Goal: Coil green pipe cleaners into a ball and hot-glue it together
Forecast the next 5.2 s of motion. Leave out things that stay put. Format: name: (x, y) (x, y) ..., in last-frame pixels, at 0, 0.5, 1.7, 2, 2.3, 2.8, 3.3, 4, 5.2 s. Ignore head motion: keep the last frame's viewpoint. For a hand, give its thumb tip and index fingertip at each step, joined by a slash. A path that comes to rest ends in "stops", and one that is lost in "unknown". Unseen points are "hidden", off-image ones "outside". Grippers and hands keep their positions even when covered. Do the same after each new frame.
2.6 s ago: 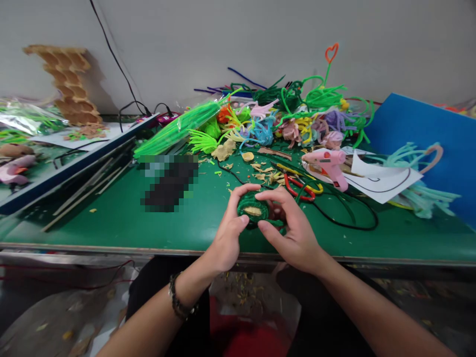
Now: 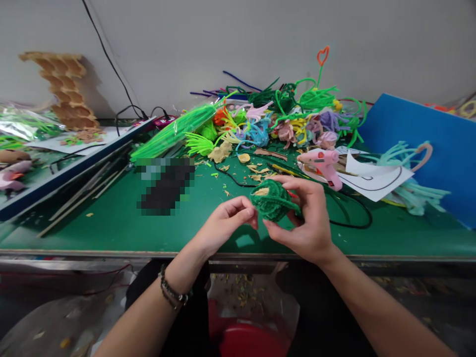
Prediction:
dark green pipe cleaner ball: (271, 199) (279, 192) (277, 192) (265, 199) (261, 200) (269, 193) (271, 192) (271, 193) (268, 197)
left hand: (258, 210)/(254, 217) (263, 240)/(261, 244) (278, 276)/(254, 294) (252, 204)/(247, 214) (250, 208)/(249, 222) (247, 215)/(246, 233) (290, 292)/(286, 299) (265, 268)/(272, 254) (231, 217)/(221, 207)
right hand: (262, 220)/(283, 191) (268, 210)/(289, 182) (267, 209)/(284, 181) (257, 218)/(270, 191) (257, 217)/(261, 197) (259, 210)/(273, 185) (260, 206)/(275, 183) (259, 209)/(276, 183) (258, 210)/(271, 185)

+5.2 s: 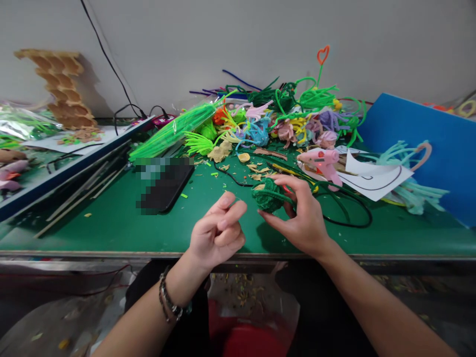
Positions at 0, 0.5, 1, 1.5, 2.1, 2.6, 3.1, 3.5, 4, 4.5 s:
dark green pipe cleaner ball: (269, 196) (272, 196) (254, 210) (244, 206) (246, 204) (192, 178) (225, 190) (233, 189) stops
pink hot glue gun: (321, 162) (321, 162) (321, 162) (321, 162) (321, 162) (321, 162) (376, 136) (328, 177) (311, 180) (308, 179)
left hand: (231, 217)/(221, 207) (227, 199)/(230, 229) (263, 217)/(257, 191) (239, 193)/(252, 191) (239, 189)/(251, 192) (178, 175)/(197, 164) (214, 181)/(228, 179) (222, 183)/(234, 180) (225, 183)/(236, 183) (224, 181)/(232, 185)
right hand: (258, 209)/(272, 185) (261, 208)/(275, 184) (252, 225)/(247, 206) (274, 205)/(272, 207) (291, 181)/(286, 185) (325, 173)/(335, 167) (356, 155)/(356, 159) (298, 193)/(321, 206) (299, 195)/(315, 205) (301, 196)/(314, 206)

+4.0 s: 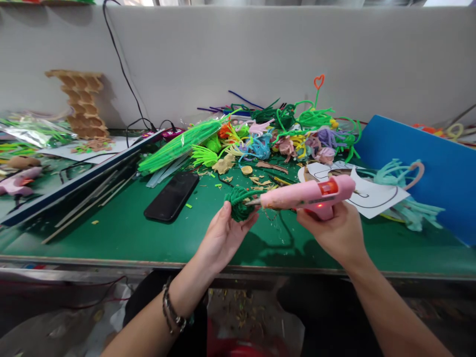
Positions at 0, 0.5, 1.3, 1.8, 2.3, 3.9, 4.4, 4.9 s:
pink hot glue gun: (311, 195) (309, 194) (310, 191) (304, 192) (308, 189) (268, 201) stops
right hand: (300, 209)/(316, 219) (302, 210)/(314, 220) (298, 207)/(313, 215) (291, 208)/(305, 214) (302, 206)/(313, 212) (275, 216)/(275, 197) (287, 202)/(287, 186) (380, 169)/(368, 169)

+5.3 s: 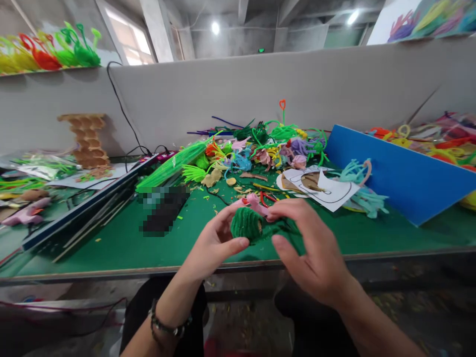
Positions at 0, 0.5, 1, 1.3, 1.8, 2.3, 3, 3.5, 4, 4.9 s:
dark green pipe cleaner ball: (247, 224) (237, 230) (236, 232) (235, 231) (232, 231) (236, 243) (235, 239) (226, 231) (220, 225) (235, 238)
left hand: (252, 240)/(252, 211) (232, 234)/(246, 221) (228, 236)/(246, 223) (230, 237)/(244, 221) (221, 231)/(243, 220) (219, 239)/(247, 240) (249, 254)/(231, 207) (231, 235)/(220, 201) (212, 218)/(219, 201) (219, 242)/(220, 201)
right hand: (278, 233)/(271, 216) (252, 230)/(250, 226) (252, 231)/(251, 225) (251, 231)/(251, 224) (236, 247)/(234, 215) (224, 268)/(227, 219) (238, 239)/(229, 221) (238, 253)/(232, 220) (240, 238)/(233, 221) (237, 251)/(229, 221)

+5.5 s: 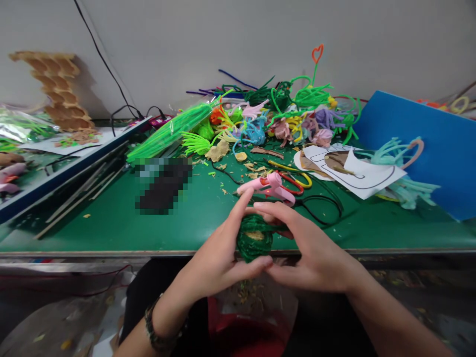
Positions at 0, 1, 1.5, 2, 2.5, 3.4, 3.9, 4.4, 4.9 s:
dark green pipe cleaner ball: (254, 238) (262, 256) (233, 218) (235, 216) (235, 215) (230, 212) (229, 211) (225, 209) (230, 214)
pink hot glue gun: (266, 184) (265, 186) (314, 168) (293, 189) (292, 190) (293, 184) (298, 182) (290, 175) (289, 178)
left hand: (264, 259)/(254, 189) (275, 286)/(278, 231) (247, 227)/(237, 195) (247, 224)/(237, 191) (246, 224)/(238, 190) (243, 218)/(233, 185) (242, 217)/(228, 185) (238, 215)/(225, 184) (243, 219)/(236, 188)
right hand: (267, 257)/(252, 212) (275, 198)/(274, 192) (288, 190)/(309, 190) (282, 203)/(304, 209) (289, 203)/(302, 209) (293, 199)/(302, 202) (298, 194)/(306, 195) (293, 188)/(294, 185) (290, 190)/(297, 191)

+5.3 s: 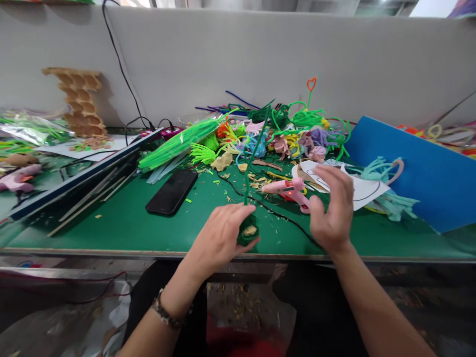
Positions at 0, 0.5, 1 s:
dark green pipe cleaner ball: (248, 229) (255, 238) (253, 235)
left hand: (258, 235)/(257, 212) (268, 250)/(265, 208) (269, 248)/(263, 214)
right hand: (313, 198)/(307, 176) (275, 237)/(268, 236) (267, 233)/(275, 249)

